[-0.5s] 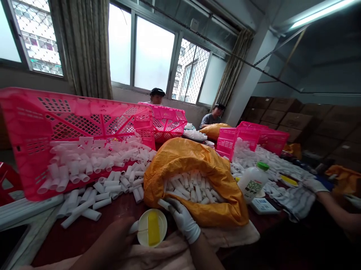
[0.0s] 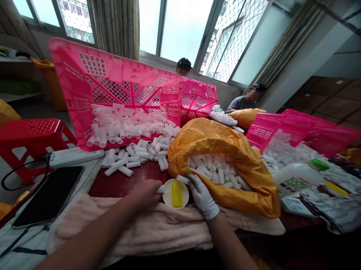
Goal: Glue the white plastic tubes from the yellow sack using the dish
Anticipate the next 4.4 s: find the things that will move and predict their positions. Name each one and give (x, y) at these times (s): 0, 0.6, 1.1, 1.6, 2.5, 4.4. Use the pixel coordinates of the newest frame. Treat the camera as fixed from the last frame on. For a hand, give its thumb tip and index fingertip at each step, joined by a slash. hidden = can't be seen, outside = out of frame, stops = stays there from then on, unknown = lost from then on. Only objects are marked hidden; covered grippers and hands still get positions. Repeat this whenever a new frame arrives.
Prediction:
white plastic tube: (183, 179) (178, 182) (179, 184) (180, 186) (180, 183) hidden
left hand: (162, 192)/(159, 193) (161, 193)/(160, 194) (161, 194)/(160, 194) (161, 194)/(160, 194) (163, 189)/(163, 186) (157, 186)/(153, 188)
right hand: (190, 182)/(186, 174) (184, 185)/(179, 181) (185, 185)/(181, 181) (185, 188)/(183, 183) (189, 181)/(187, 177) unknown

